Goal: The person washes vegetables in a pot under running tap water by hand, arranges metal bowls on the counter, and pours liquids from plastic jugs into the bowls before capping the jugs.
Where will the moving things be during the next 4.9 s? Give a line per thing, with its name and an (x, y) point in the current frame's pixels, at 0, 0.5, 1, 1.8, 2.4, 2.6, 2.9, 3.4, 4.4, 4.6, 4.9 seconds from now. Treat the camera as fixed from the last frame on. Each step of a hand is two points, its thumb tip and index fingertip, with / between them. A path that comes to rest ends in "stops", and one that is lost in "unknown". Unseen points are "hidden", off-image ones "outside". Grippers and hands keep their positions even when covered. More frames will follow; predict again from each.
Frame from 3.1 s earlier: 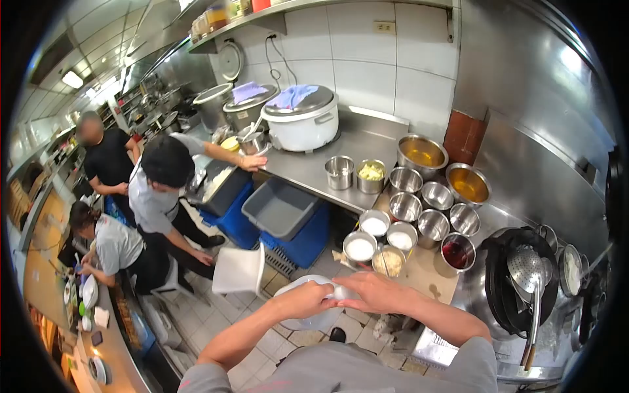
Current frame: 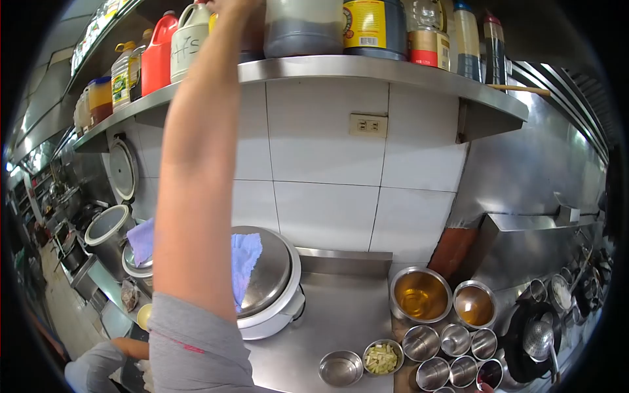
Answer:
dark sauce jug with yellow label: (248, 37) (233, 35) (430, 202) outside outside hidden hidden outside (440, 362) (438, 356) (438, 349)
left hand: outside outside outside/(383, 17) unknown
right hand: outside/(481, 386) outside outside unknown

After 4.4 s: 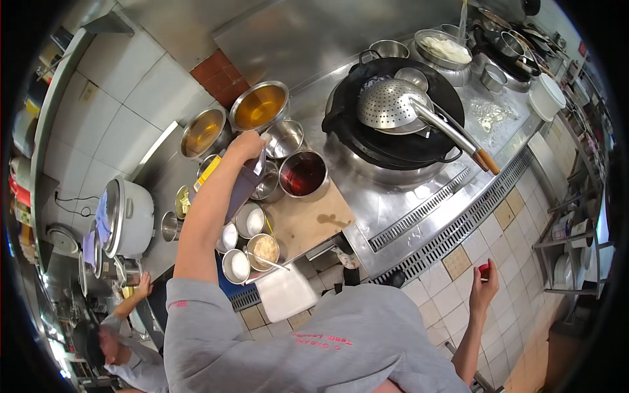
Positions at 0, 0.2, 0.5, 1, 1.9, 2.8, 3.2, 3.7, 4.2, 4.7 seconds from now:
dark sauce jug with yellow label: (226, 182) (222, 177) (221, 171) (220, 167) (219, 158) (217, 153) (216, 146) (216, 142) (215, 140) (215, 136)
red jug cap: (485, 270) (483, 280) (482, 284) (478, 288) (475, 294) (473, 295) (469, 300) (469, 303) stops
right hand: (478, 269)/(489, 258) (477, 276)/(488, 267) (475, 281)/(488, 271) (473, 286)/(486, 277) (470, 291)/(483, 284) (467, 292)/(480, 285) (464, 296)/(478, 289) (464, 298)/(478, 292) stops

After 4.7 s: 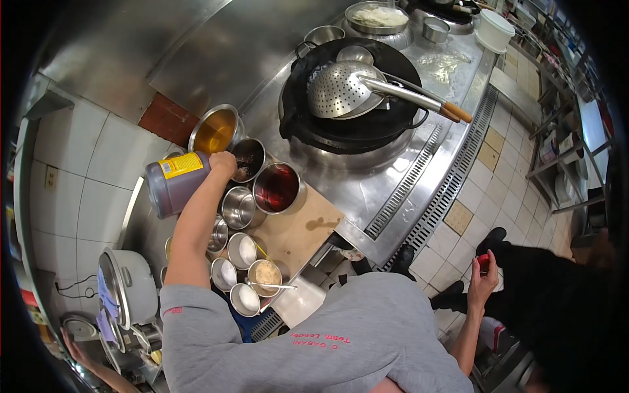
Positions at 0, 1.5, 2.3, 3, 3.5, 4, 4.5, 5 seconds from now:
dark sauce jug with yellow label: (179, 181) (174, 167) (203, 195) (477, 215) hidden hidden hidden hidden
red jug cap: (484, 262) (479, 273) (477, 280) (502, 228) (603, 209) hidden hidden hidden
left hand: (230, 164)/(227, 164) (227, 155)/(225, 155) (193, 142)/(183, 151) (170, 73)/(144, 55) (594, 166)/(590, 158) (608, 223)/(606, 216) unknown
right hand: (477, 260)/(489, 250) (473, 271)/(486, 261) (470, 281)/(483, 273) (495, 236)/(503, 224) (601, 217)/(604, 201) unknown

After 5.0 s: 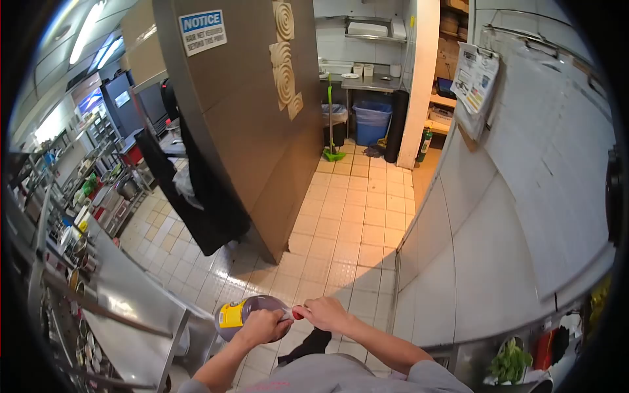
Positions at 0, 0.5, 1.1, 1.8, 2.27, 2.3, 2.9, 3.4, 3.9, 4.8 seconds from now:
dark sauce jug with yellow label: (252, 316) (300, 179) (325, 119) (338, 112) (356, 120) (359, 117) (370, 92) hidden hidden hidden
red jug cap: (298, 313) (334, 192) (345, 133) (342, 128) (358, 134) (360, 131) hidden hidden hidden hidden
left hand: (291, 322)/(279, 320) (327, 199)/(317, 200) (341, 136)/(334, 137) (340, 125)/(337, 125) (324, 144)/(319, 147) (325, 147)/(321, 150) (341, 157)/(340, 160) (387, 203)/(389, 208) (384, 227)/(386, 236) (380, 296)/(379, 300)
right hand: (298, 314)/(305, 303) (331, 195)/(335, 191) (342, 134)/(343, 135) (340, 125)/(342, 129) (359, 130)/(357, 132) (362, 126)/(360, 129) (348, 113)/(350, 117) (331, 153)/(330, 156) (338, 183)/(335, 184) (248, 325)/(242, 326)

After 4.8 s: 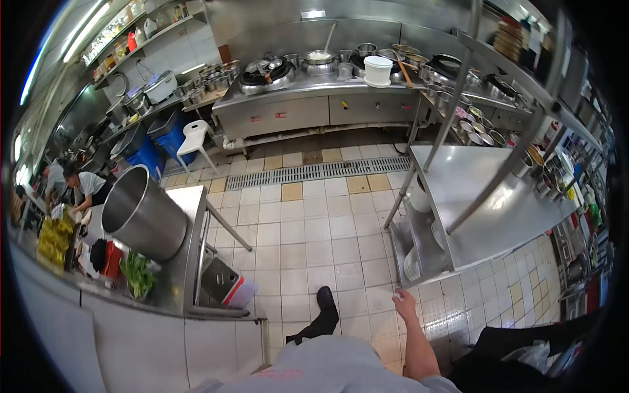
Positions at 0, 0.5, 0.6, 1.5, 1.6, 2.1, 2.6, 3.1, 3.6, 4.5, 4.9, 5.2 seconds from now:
left hand: (273, 371)/(274, 367) (268, 228)/(265, 228) (270, 225)/(267, 226) (289, 126)/(277, 126) (289, 107)/(278, 105) (290, 88)/(280, 90) (290, 88)/(283, 88) stops
right hand: (392, 300)/(398, 295) (387, 306)/(390, 308) (386, 293)/(388, 295) (363, 123)/(366, 123) (359, 112)/(362, 110) (318, 55)/(320, 52) (319, 69)/(318, 67) (315, 61)/(316, 62) (318, 59)/(319, 60) (317, 61)/(317, 61) (320, 68)/(320, 69) (316, 68)/(317, 70)

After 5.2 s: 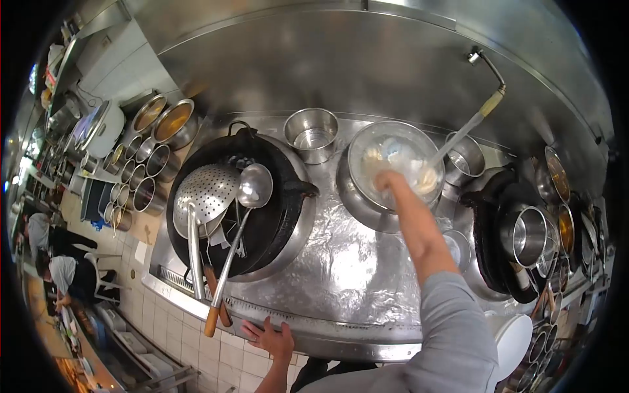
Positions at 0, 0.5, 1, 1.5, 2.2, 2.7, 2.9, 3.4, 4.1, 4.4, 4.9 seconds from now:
left hand: (283, 326)/(269, 320) (284, 326)/(270, 321) (284, 326)/(269, 321) (283, 326)/(269, 320) (281, 326)/(266, 323) (334, 366)/(332, 354) (340, 378)/(342, 368) outside outside outside outside
right hand: (379, 186)/(381, 186) (390, 182)/(391, 183) (401, 163)/(401, 163) (413, 191)/(413, 191) (393, 265)/(401, 246) outside outside unknown

